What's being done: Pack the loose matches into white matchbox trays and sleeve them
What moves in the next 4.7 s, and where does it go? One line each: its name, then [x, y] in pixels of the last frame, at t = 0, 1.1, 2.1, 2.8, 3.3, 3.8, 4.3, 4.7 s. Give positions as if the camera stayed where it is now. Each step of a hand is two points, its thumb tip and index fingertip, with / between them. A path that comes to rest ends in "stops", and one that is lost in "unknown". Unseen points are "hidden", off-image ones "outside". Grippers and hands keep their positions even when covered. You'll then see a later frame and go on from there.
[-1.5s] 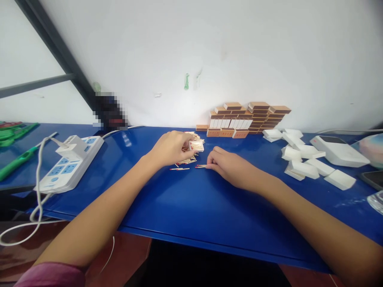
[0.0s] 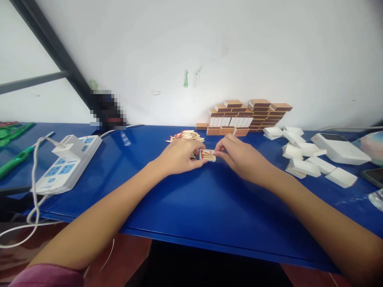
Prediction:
white matchbox tray: [208, 155] [195, 137] [203, 146] [191, 133] [193, 137] [208, 151] [197, 139] [196, 137]
red-tipped match: hidden [182, 171] [205, 145] hidden hidden hidden hidden hidden
red-tipped match: hidden hidden hidden hidden [191, 165] [207, 148] hidden hidden
left hand: [207, 160]/[204, 154] [192, 143]/[191, 136] [200, 152]/[202, 143] [189, 140]/[188, 133] [191, 143]/[190, 136] [205, 157]/[203, 151] [197, 145]/[195, 137] [189, 141]/[191, 136]
right hand: [216, 152]/[218, 153] [188, 168]/[190, 171] [213, 146]/[214, 147] [195, 162]/[193, 162] [196, 163]/[197, 165] [210, 148]/[211, 149] [203, 152]/[204, 152] [185, 163]/[185, 161]

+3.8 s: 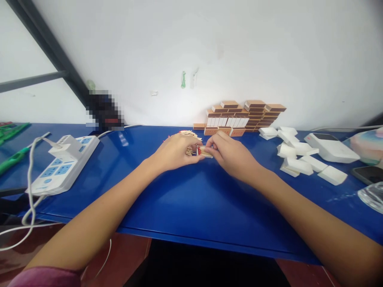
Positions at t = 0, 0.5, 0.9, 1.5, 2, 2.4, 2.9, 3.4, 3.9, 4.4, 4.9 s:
white matchbox tray: [206, 151] [195, 140] [194, 137] [192, 138] [206, 149] [206, 150] [204, 148] [192, 136] [195, 141] [205, 150] [205, 151]
red-tipped match: hidden hidden [182, 162] [200, 152] [206, 147] [208, 150] hidden hidden hidden hidden hidden
red-tipped match: hidden hidden hidden hidden hidden hidden hidden [187, 162] [201, 155] [205, 149] hidden
left hand: [203, 157]/[201, 151] [195, 145]/[193, 138] [187, 141]/[189, 137] [193, 143]/[190, 136] [205, 157]/[205, 146] [205, 157]/[205, 146] [204, 154]/[203, 144] [191, 140]/[189, 135] [195, 147]/[195, 138] [206, 157]/[204, 147] [205, 157]/[204, 146]
right hand: [208, 148]/[209, 149] [201, 152]/[201, 152] [183, 163]/[183, 162] [205, 152]/[206, 154] [211, 148]/[214, 149] [212, 149]/[219, 150] [212, 145]/[213, 146] [190, 163]/[191, 162] [205, 154]/[207, 156] [210, 150]/[212, 150] [216, 147]/[212, 147]

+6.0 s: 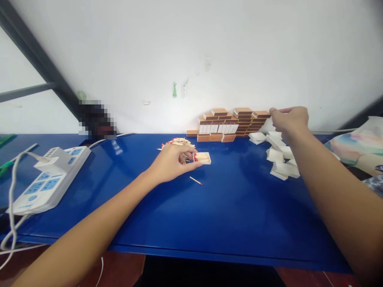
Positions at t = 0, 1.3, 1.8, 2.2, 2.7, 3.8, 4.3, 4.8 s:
white matchbox tray: [202, 159] [202, 151] [203, 151] [203, 152] hidden hidden hidden hidden
brown matchbox sleeve: [262, 114] [218, 148] [219, 148] [215, 149] [209, 159] [182, 131] stops
white matchbox tray: [287, 169] [287, 169] [287, 169] [287, 169] [287, 169] [287, 169] [287, 169] [278, 159]
left hand: [201, 165]/[198, 155] [201, 159]/[198, 149] [202, 159]/[198, 147] [204, 163]/[200, 147] [211, 171]/[210, 155] [178, 130]/[175, 128] [190, 162]/[189, 163] [184, 155]/[180, 158]
right hand: [267, 109]/[268, 115] [225, 144]/[231, 156] [225, 145]/[224, 147] [221, 152]/[209, 141] [211, 169]/[211, 142] [217, 163]/[214, 165] [255, 157]/[261, 155] [273, 161]/[281, 155]

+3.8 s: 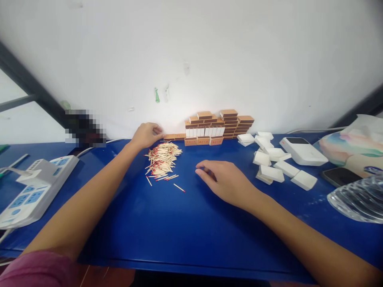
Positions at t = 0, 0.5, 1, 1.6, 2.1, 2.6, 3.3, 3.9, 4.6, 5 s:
white matchbox tray: [271, 173] [271, 173] [262, 165] [175, 173] [178, 170] [183, 181] [166, 158] [178, 174] [172, 165] [161, 153]
red-tipped match: [180, 188] [180, 188] [180, 188] [180, 188] [184, 195] [188, 180] hidden hidden hidden hidden
red-tipped match: hidden hidden hidden hidden hidden hidden [173, 183] [183, 174] hidden hidden
left hand: [165, 136]/[163, 134] [172, 170]/[172, 171] [166, 163]/[165, 166] [179, 179]/[180, 168] [177, 176]/[180, 164] [186, 190]/[190, 177] [166, 163]/[169, 151] [181, 181]/[181, 170] [174, 171]/[175, 158] [162, 157]/[163, 149]
right hand: [200, 171]/[198, 172] [240, 162]/[247, 159] [258, 166]/[266, 160] [183, 178]/[181, 163] [184, 193]/[188, 196] [191, 181]/[193, 183] [177, 181]/[181, 184] [186, 174]/[187, 176] [184, 167]/[186, 169] [166, 179]/[164, 180]

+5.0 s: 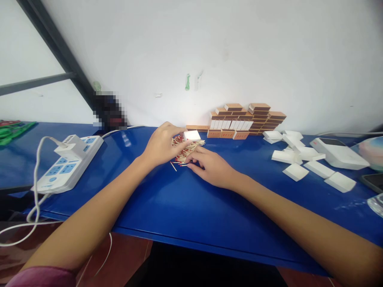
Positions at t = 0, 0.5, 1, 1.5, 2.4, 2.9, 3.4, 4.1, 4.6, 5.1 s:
white matchbox tray: [192, 136] [199, 147] [194, 137] [193, 142] [187, 132] [190, 136] [204, 152] [202, 149] [191, 135] [199, 149]
red-tipped match: [185, 165] [201, 160] hidden hidden hidden hidden hidden hidden hidden hidden
red-tipped match: hidden hidden hidden hidden hidden [180, 161] [205, 148] hidden hidden hidden
red-tipped match: hidden hidden hidden hidden hidden hidden hidden hidden [182, 167] [200, 150]
left hand: [190, 141]/[190, 134] [198, 154]/[198, 143] [194, 142]/[193, 135] [192, 147]/[192, 137] [185, 138]/[184, 130] [189, 141]/[187, 134] [201, 159]/[203, 147] [201, 156]/[202, 145] [190, 141]/[188, 133] [198, 156]/[200, 145]
right hand: [191, 164]/[188, 165] [207, 158]/[207, 161] [194, 156]/[197, 161] [195, 158]/[196, 161] [193, 163]/[192, 161] [189, 159]/[191, 161] [212, 147]/[214, 149] [209, 150]/[208, 153] [190, 165]/[192, 168] [207, 153]/[209, 154]

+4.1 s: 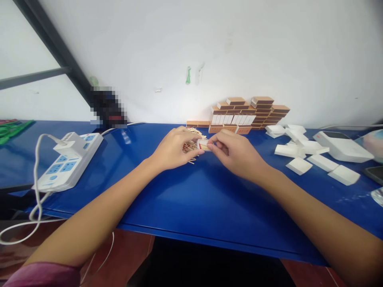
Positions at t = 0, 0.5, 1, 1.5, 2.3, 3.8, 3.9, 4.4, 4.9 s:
white matchbox tray: [204, 144] [192, 130] [201, 144] [201, 140] [205, 147] [189, 128] [190, 129] [193, 133] [205, 146]
red-tipped match: hidden [183, 164] [202, 146] hidden hidden hidden hidden hidden hidden
red-tipped match: hidden hidden [196, 163] [196, 163] [206, 146] hidden hidden hidden hidden
left hand: [203, 151]/[204, 140] [191, 137]/[189, 128] [200, 151]/[202, 140] [199, 146]/[201, 136] [205, 154]/[206, 141] [188, 134]/[187, 124] [189, 135]/[187, 125] [190, 138]/[190, 129] [203, 152]/[204, 140]
right hand: [211, 146]/[210, 149] [191, 161]/[194, 164] [209, 148]/[211, 150] [203, 159]/[204, 158] [211, 145]/[212, 146] [195, 155]/[195, 155] [193, 155]/[194, 155] [200, 151]/[201, 154] [212, 144]/[212, 145]

